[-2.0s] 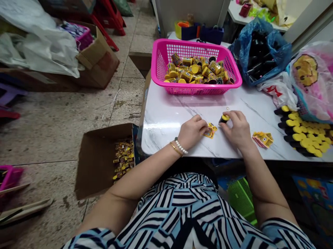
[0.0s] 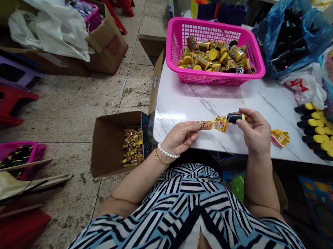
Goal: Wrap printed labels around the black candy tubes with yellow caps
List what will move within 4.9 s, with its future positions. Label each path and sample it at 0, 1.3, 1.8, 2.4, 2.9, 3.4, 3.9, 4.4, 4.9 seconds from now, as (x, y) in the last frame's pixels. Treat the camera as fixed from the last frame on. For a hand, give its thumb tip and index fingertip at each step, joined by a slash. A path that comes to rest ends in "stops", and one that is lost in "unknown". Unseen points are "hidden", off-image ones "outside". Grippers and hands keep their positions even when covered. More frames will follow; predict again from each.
black candy tube with yellow cap: (236, 118) (220, 128) (217, 127) (211, 130) (215, 133) (218, 129) (222, 130) (221, 127) (219, 125)
yellow printed label sleeve: (206, 125) (209, 127) (210, 127) (210, 129) (214, 132) (217, 128) (222, 129) (221, 127) (218, 125)
left hand: (203, 126)/(203, 127) (209, 123)/(206, 127) (215, 135)/(210, 122) (218, 130)/(217, 126) (221, 128)/(218, 128) (220, 122)/(215, 131) (226, 122)/(222, 134) (224, 118)/(220, 130) (216, 126)/(211, 123)
right hand: (237, 119)/(239, 110) (221, 130)/(224, 122) (220, 133)/(221, 122) (217, 137)/(220, 127) (221, 134)/(221, 127) (222, 131)/(223, 126) (225, 135)/(227, 129) (220, 136)/(226, 116) (215, 132)/(219, 119)

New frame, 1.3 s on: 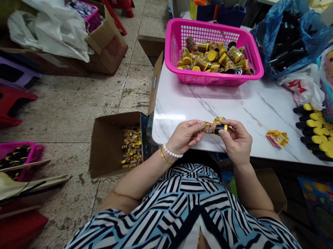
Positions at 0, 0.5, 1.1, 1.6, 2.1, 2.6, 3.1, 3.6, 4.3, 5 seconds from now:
black candy tube with yellow cap: (219, 129) (216, 128) (210, 130) (214, 134) (217, 130) (221, 131) (220, 128) (218, 126) (234, 78) hidden
yellow printed label sleeve: (209, 128) (209, 127) (209, 130) (213, 133) (216, 128) (221, 130) (220, 127) (217, 125) (233, 78) hidden
left hand: (208, 123)/(205, 128) (214, 136)/(209, 122) (217, 131)/(216, 127) (220, 129)/(217, 128) (219, 123)/(215, 132) (225, 123)/(221, 134) (223, 119)/(219, 131) (215, 126)/(210, 124) (207, 130)/(205, 122) (209, 134)/(209, 132)
right hand: (220, 131)/(223, 123) (219, 134)/(220, 123) (217, 137)/(219, 128) (220, 134)/(220, 128) (221, 132)/(222, 127) (224, 135)/(227, 130) (219, 137)/(226, 117) (214, 133)/(218, 120) (227, 83)/(230, 68) outside

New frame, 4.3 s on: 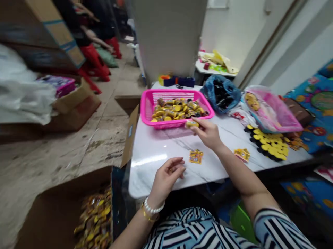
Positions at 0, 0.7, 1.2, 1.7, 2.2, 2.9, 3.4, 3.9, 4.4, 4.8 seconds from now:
large bunch of yellow-capped black tubes: (267, 144) (267, 144) (267, 144) (267, 144) (267, 144) (267, 144) (267, 144) (267, 144) (258, 143) (252, 140)
left hand: (183, 167)/(181, 160) (186, 170)/(186, 168) (198, 109)/(199, 103) (201, 105)/(190, 100) (200, 101)/(187, 92) (259, 153)/(252, 141) (247, 169)/(257, 150) (262, 155)/(260, 137) (258, 157)/(258, 133) (252, 156)/(256, 136)
right hand: (189, 128)/(188, 119) (275, 141)/(273, 141) (276, 164)/(280, 158) (295, 177)/(296, 173) unknown

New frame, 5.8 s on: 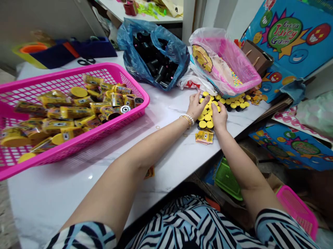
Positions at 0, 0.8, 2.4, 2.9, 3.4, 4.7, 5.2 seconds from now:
large bunch of yellow-capped black tubes: (208, 113) (186, 118) (164, 117) stops
small bunch of yellow-capped black tubes: (237, 102) (237, 102) (237, 102) (237, 102) (235, 101) (231, 104) (225, 103)
left hand: (208, 96)/(203, 91) (173, 96)/(176, 101) (185, 156)/(196, 140) (211, 101)/(202, 88) (209, 101)/(202, 88) (229, 115)/(220, 94) (225, 112)/(217, 96)
right hand: (213, 103)/(218, 102) (179, 101)/(180, 97) (197, 95)/(194, 97) (254, 86)/(250, 92) (254, 91)/(248, 93) (234, 98)/(230, 100) (227, 101)/(226, 100)

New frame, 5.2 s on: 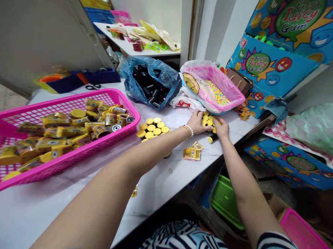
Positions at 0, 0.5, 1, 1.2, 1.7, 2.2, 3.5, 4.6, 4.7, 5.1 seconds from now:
small bunch of yellow-capped black tubes: (209, 122) (191, 127) (180, 134) (185, 132) (179, 133) stops
black candy tube with yellow cap: (213, 139) (213, 139) (213, 139) (213, 139) (213, 139) (190, 137) hidden hidden hidden hidden
left hand: (213, 129)/(206, 114) (194, 126)/(189, 120) (187, 123)/(185, 116) (187, 127)/(188, 121) (194, 132)/(192, 122) (191, 146)/(189, 147) (120, 204)/(121, 186) (124, 200)/(125, 202) (128, 201)/(130, 203) (118, 192)/(122, 190)
right hand: (215, 119)/(214, 118) (195, 120)/(195, 118) (184, 122)/(183, 118) (206, 117)/(206, 114) (202, 120)/(204, 120) (202, 122)/(201, 117) (183, 122)/(186, 115) (118, 187)/(126, 186) (121, 188)/(125, 188) (128, 174)/(134, 173)

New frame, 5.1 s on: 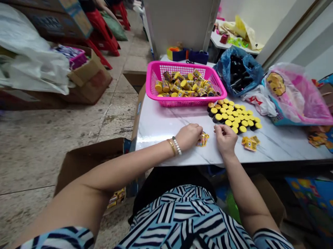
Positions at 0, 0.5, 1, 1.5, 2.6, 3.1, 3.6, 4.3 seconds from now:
yellow printed label sleeve: hidden (202, 132) (207, 126) (204, 119) (203, 128) (201, 124) (200, 122) (198, 124)
black candy tube with yellow cap: hidden hidden hidden (231, 129) (234, 130) (214, 124) (211, 124) (206, 127)
left hand: (200, 134)/(200, 135) (203, 126)/(202, 128) (202, 118)/(199, 124) (194, 113)/(194, 119) (204, 126)/(201, 131) (201, 121)/(199, 124) (199, 118)/(199, 122) (200, 120)/(199, 125)
right hand: (217, 125)/(215, 128) (214, 126)/(211, 131) (210, 124)/(209, 130) (205, 118)/(206, 122) (231, 131)/(236, 134) (217, 127)/(219, 122) (215, 124)/(216, 124) (209, 125)/(212, 125)

